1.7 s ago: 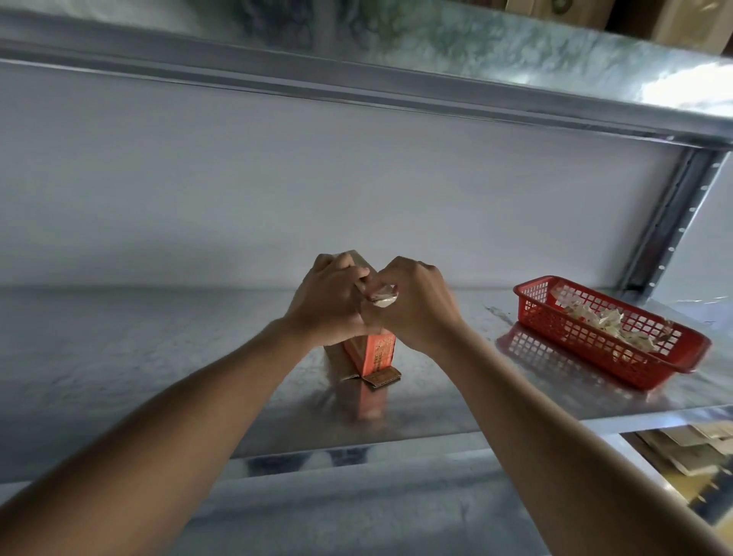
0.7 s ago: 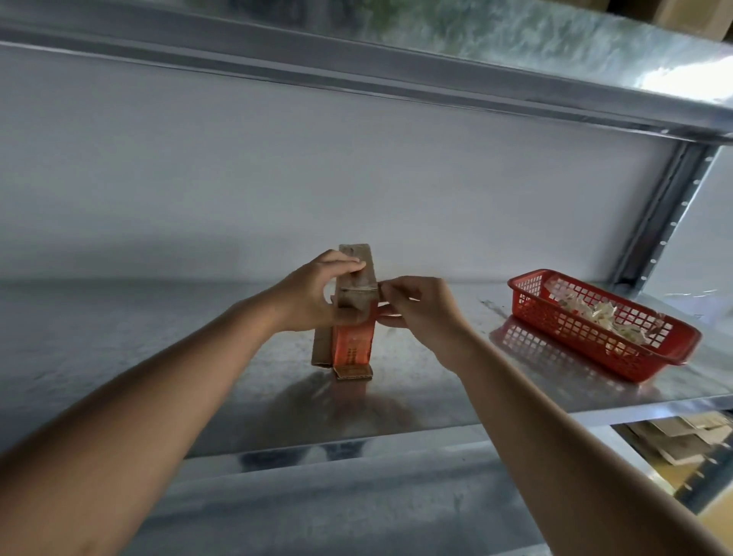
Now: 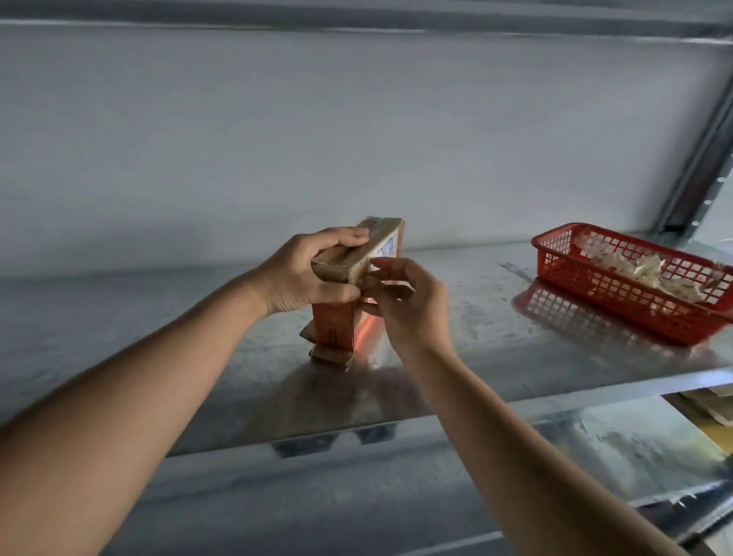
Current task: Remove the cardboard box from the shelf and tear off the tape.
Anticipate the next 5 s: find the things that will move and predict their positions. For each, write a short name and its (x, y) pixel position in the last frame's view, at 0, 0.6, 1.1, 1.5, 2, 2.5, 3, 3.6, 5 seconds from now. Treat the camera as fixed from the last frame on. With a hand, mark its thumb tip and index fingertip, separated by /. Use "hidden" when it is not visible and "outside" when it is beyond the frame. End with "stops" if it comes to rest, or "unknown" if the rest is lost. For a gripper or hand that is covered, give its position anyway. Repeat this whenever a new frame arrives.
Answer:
small orange-printed cardboard box: (356, 292) (361, 293) (352, 293) (350, 295) (338, 297) (340, 292) stops
left hand: (361, 296)/(366, 243) (342, 319)/(368, 242) (350, 320)/(363, 239) (355, 320)/(361, 237) (371, 313)/(345, 259) (368, 311)/(334, 253) (372, 311)/(337, 247) (373, 313)/(339, 252) (372, 310)/(341, 253)
right hand: (369, 282)/(372, 270) (354, 304)/(363, 282) (360, 299)/(356, 295) (371, 267)/(367, 260) (358, 253)/(352, 265) (361, 254)/(359, 266) (361, 258)/(363, 266) (372, 255)/(367, 264) (373, 258)/(355, 248)

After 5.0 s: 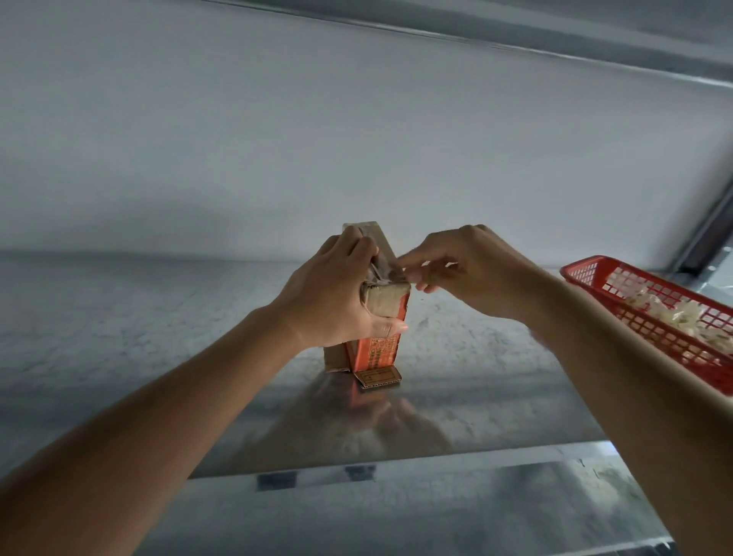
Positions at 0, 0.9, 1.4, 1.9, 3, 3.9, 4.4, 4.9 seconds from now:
piece of clear tape: hidden hidden hidden hidden (409, 278) (457, 285) (444, 256) (435, 285)
left hand: (409, 334)/(376, 266) (400, 332)/(373, 263) (401, 333)/(378, 250) (393, 331)/(375, 248) (401, 323)/(407, 256) (442, 293)/(418, 245) (425, 281)/(419, 242) (430, 279)/(420, 242)
right hand: (414, 277)/(394, 264) (406, 266)/(406, 276) (405, 290)/(406, 280) (402, 283)/(397, 292) (411, 290)/(418, 275) (470, 286)/(468, 291) (461, 254)/(465, 243) (430, 285)/(448, 261)

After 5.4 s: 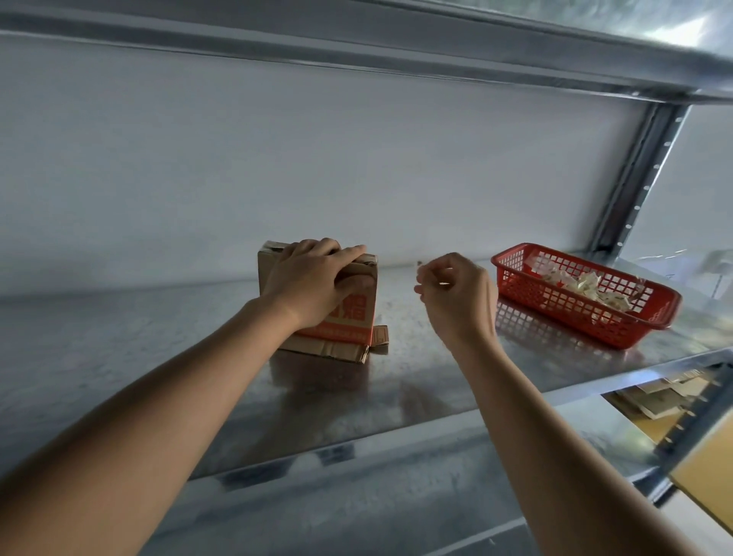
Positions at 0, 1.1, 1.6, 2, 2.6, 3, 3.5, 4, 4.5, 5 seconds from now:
small orange-printed cardboard box: (321, 305) (470, 293) (483, 295) (486, 298) (476, 314) (479, 310) (488, 312) (497, 311) (472, 314) (472, 314)
piece of clear tape: (419, 268) (547, 250) hidden hidden hidden hidden hidden hidden hidden hidden
left hand: (365, 273)/(361, 246) (516, 263)/(491, 241) (529, 264)/(499, 241) (523, 269)/(505, 241) (500, 256)/(466, 265) (467, 246)/(462, 237) (484, 260)/(485, 265) (498, 268)/(485, 271) (466, 258)/(467, 260) (464, 257)/(472, 249)
right hand: (423, 272)/(420, 276) (555, 248)/(549, 246) (583, 261)/(576, 268) (576, 242)/(557, 242) (509, 262)/(491, 246) (495, 259)/(482, 253) (527, 269)/(524, 273) (534, 276)/(534, 275) (527, 279)/(530, 281) (525, 274)/(524, 280)

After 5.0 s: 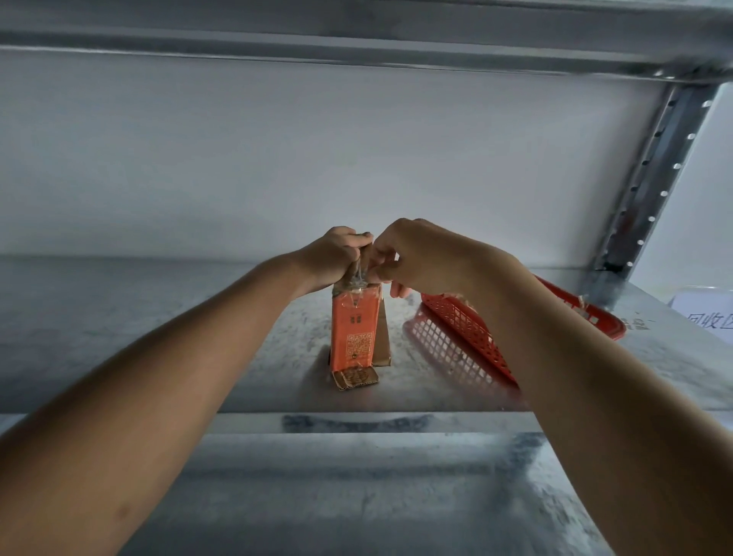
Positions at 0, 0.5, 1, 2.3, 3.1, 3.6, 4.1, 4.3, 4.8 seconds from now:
small orange-printed cardboard box: (357, 318) (356, 317) (354, 316) (374, 307) (376, 303) (377, 303) (377, 303) (378, 303) (383, 302)
piece of clear tape: (361, 275) (358, 274) (361, 283) (406, 265) (460, 268) (484, 293) (498, 304) (496, 299) hidden
left hand: (348, 253)/(372, 248) (356, 253)/(360, 263) (348, 251)/(369, 248) (394, 250)/(391, 239) (420, 258)/(417, 268) (421, 266)/(418, 264) (420, 265)/(417, 266) (425, 265)/(419, 266) (438, 281)/(420, 264)
right hand: (369, 275)/(371, 281) (379, 272)/(374, 284) (380, 288)/(371, 277) (401, 282)/(400, 259) (453, 242)/(457, 234) (481, 293)/(495, 288) (491, 308)/(499, 301) (498, 297)/(494, 297) (521, 299)/(511, 303)

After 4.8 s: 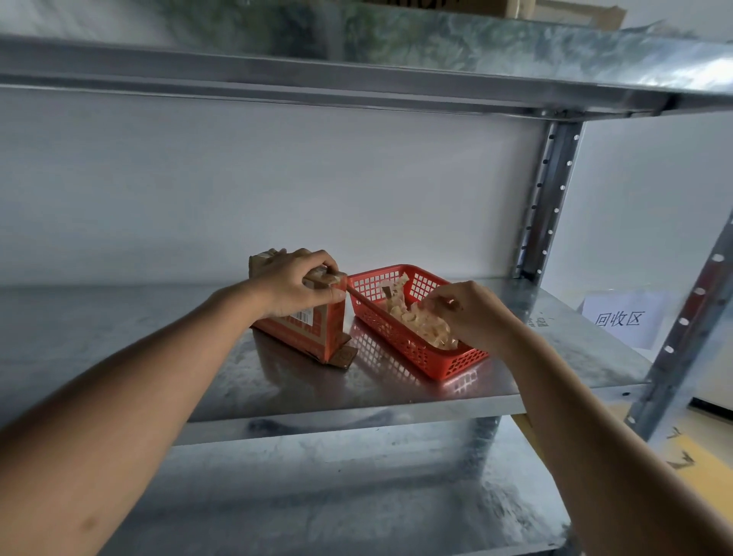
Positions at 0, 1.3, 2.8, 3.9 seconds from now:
small orange-printed cardboard box: (301, 312) (263, 319) stops
left hand: (346, 289)/(337, 276) (288, 313)/(300, 272) (286, 314)/(302, 274) (300, 284)/(304, 286)
right hand: (426, 303)/(419, 307) (319, 272)/(316, 281) (336, 298)/(322, 305) (314, 273)/(305, 264)

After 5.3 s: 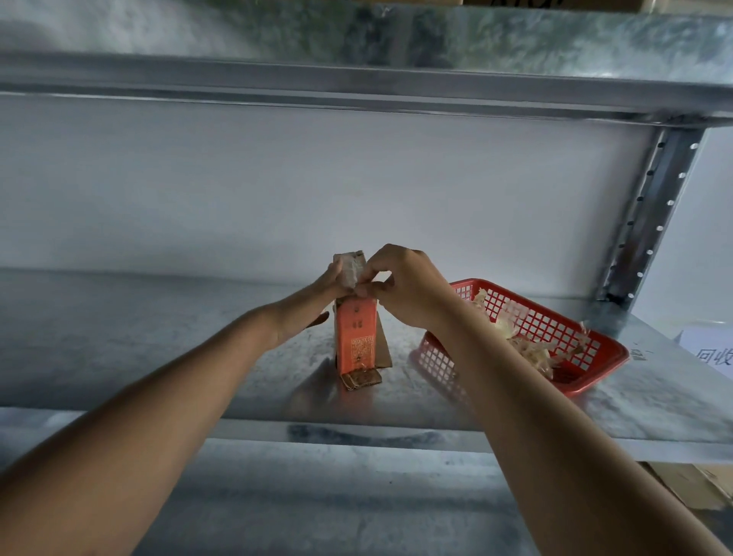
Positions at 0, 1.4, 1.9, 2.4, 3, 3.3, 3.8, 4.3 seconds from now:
small orange-printed cardboard box: (357, 321) (366, 316) (321, 311) (313, 312) stops
piece of clear tape: (353, 273) (375, 262) (362, 255) (320, 257) (353, 246) (382, 260) (363, 283) (384, 296)
left hand: (354, 265)/(371, 269) (388, 280)/(372, 287) (289, 300)/(318, 261) (296, 289)/(324, 259) (311, 278)/(327, 253) (325, 270)/(335, 264) (361, 282)/(358, 271) (362, 276)/(357, 269)
right hand: (362, 286)/(362, 285) (388, 250)/(384, 251) (386, 246)/(383, 253) (324, 243)/(331, 232) (367, 239)/(358, 252) (394, 258)/(395, 256) (368, 291)/(363, 286) (390, 300)/(378, 299)

